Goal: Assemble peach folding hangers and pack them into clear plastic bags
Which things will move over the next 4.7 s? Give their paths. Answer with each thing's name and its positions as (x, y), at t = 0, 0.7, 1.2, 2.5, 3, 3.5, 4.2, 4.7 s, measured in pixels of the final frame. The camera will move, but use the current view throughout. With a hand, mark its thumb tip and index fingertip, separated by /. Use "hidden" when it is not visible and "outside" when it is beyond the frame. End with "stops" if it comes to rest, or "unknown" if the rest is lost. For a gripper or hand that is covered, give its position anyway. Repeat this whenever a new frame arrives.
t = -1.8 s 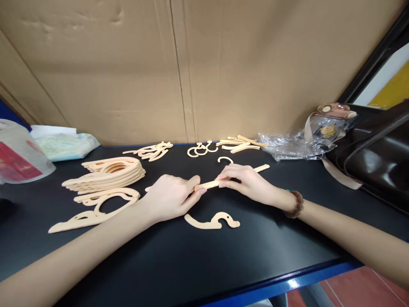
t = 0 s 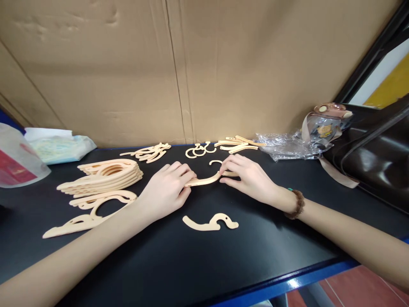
peach folding hanger: (214, 177) (202, 171) (203, 171) (203, 196) (179, 217) (169, 214) (166, 195) (168, 193)
peach notched hanger end piece: (212, 224) (213, 227) (220, 214) (229, 172) (232, 170) (228, 177) (228, 192) (229, 200)
left hand: (187, 183)/(193, 183) (164, 185)/(185, 173) (190, 191)/(208, 178) (202, 188)/(210, 179) (201, 185)/(193, 200) (210, 202)/(201, 203) (210, 194)/(205, 200) (215, 201)/(205, 205)
right hand: (222, 179)/(221, 178) (221, 218)/(215, 226) (218, 220)/(217, 212) (226, 172)/(224, 175) (227, 168)/(229, 173) (220, 177)/(229, 184) (220, 191)/(235, 199) (224, 201)/(240, 211)

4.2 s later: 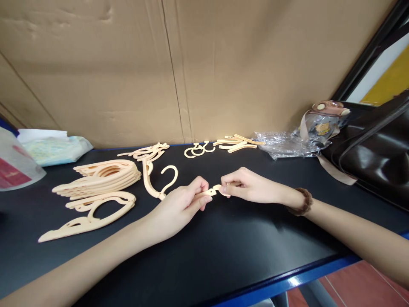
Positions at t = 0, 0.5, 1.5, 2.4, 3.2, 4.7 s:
peach folding hanger: (164, 195) (166, 194) (170, 197) (173, 197) (205, 190) (223, 219)
peach notched hanger end piece: (228, 191) (229, 200) (234, 205) (238, 195) (228, 180) (233, 196)
left hand: (210, 194)/(204, 200) (214, 201)/(205, 205) (217, 204)/(209, 209) (213, 204)/(219, 199) (208, 194)/(212, 179) (233, 245)/(222, 208)
right hand: (219, 190)/(234, 198) (224, 201)/(239, 210) (228, 205)/(245, 213) (228, 202)/(245, 203) (234, 183)/(232, 177) (229, 168)/(223, 172)

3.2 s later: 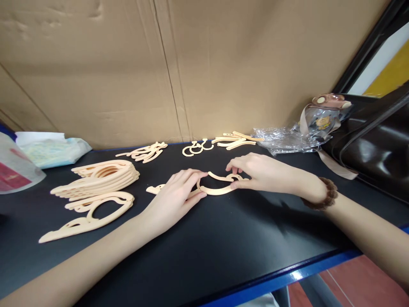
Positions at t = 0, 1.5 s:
peach folding hanger: (203, 188) (221, 217)
peach notched hanger end piece: (226, 177) (230, 193)
left hand: (205, 192)/(209, 178) (230, 242)/(220, 206)
right hand: (232, 180)/(230, 175) (226, 166)/(220, 170)

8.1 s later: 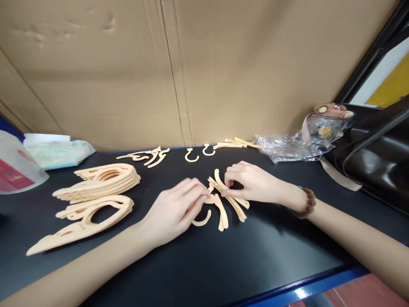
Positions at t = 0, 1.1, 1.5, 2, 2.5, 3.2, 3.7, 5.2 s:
pair of peach notched hanger end pieces: (219, 209) (219, 209) (219, 209) (219, 212) (210, 221) (206, 228) stops
peach plastic hanger hook: (202, 219) (193, 212) (199, 186) (235, 161) (225, 192) (226, 194) (226, 173) (239, 155)
peach curved hanger arm: (233, 203) (231, 202) (231, 202) (231, 202) (231, 202) (214, 198) (231, 209) (186, 196)
left hand: (202, 197)/(209, 199) (183, 193)/(185, 199) (205, 210)/(189, 220) (213, 222)/(226, 202) (208, 212)/(216, 209) (201, 193)/(208, 185) (221, 214)/(222, 206) (200, 191)/(206, 192)
right hand: (221, 194)/(232, 191) (222, 183)/(225, 185) (208, 209)/(201, 200) (234, 155)/(240, 174) (229, 194)/(237, 195) (233, 193)/(237, 197) (227, 170)/(236, 183) (230, 158)/(235, 163)

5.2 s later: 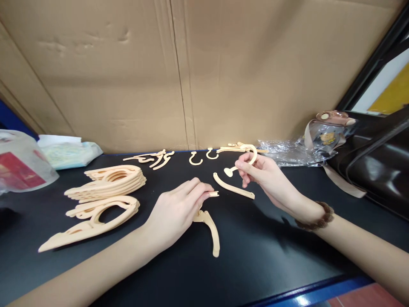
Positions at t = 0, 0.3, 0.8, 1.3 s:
peach plastic hanger hook: (245, 159) (241, 173) (227, 173) (224, 180)
peach curved hanger arm: (195, 197) (196, 202) (188, 203) (191, 201)
left hand: (206, 194)/(211, 195) (213, 205)/(216, 202) (210, 202)/(199, 208) (212, 203)/(203, 205)
right hand: (236, 162)/(241, 167) (232, 170)/(233, 169) (226, 176)/(228, 182) (222, 183)/(224, 180)

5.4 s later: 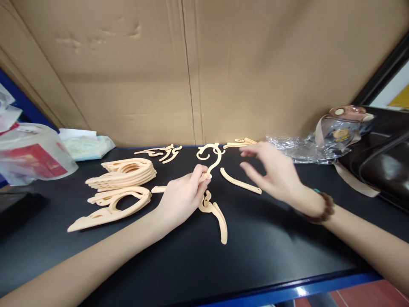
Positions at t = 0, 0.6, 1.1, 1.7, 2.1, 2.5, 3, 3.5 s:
peach plastic hanger hook: (213, 158) (204, 163) (211, 159) (218, 167) (219, 169) (216, 170) (221, 171) (222, 171)
peach curved hanger arm: (176, 187) (178, 191) (183, 189) (186, 191) (186, 194) (185, 195) (183, 191) (183, 188)
peach curved hanger arm: (240, 182) (238, 176) (231, 181) (232, 182) stops
left hand: (207, 180)/(206, 178) (211, 178)/(203, 187) (213, 177)/(218, 179) (216, 185)/(223, 183) (219, 188)/(221, 197) (218, 189)/(225, 189) (218, 191)/(216, 200) (215, 187)/(221, 187)
right hand: (240, 170)/(238, 160) (237, 179)/(238, 179) (234, 182)/(235, 186) (235, 179)/(234, 186) (235, 182)/(233, 187) stops

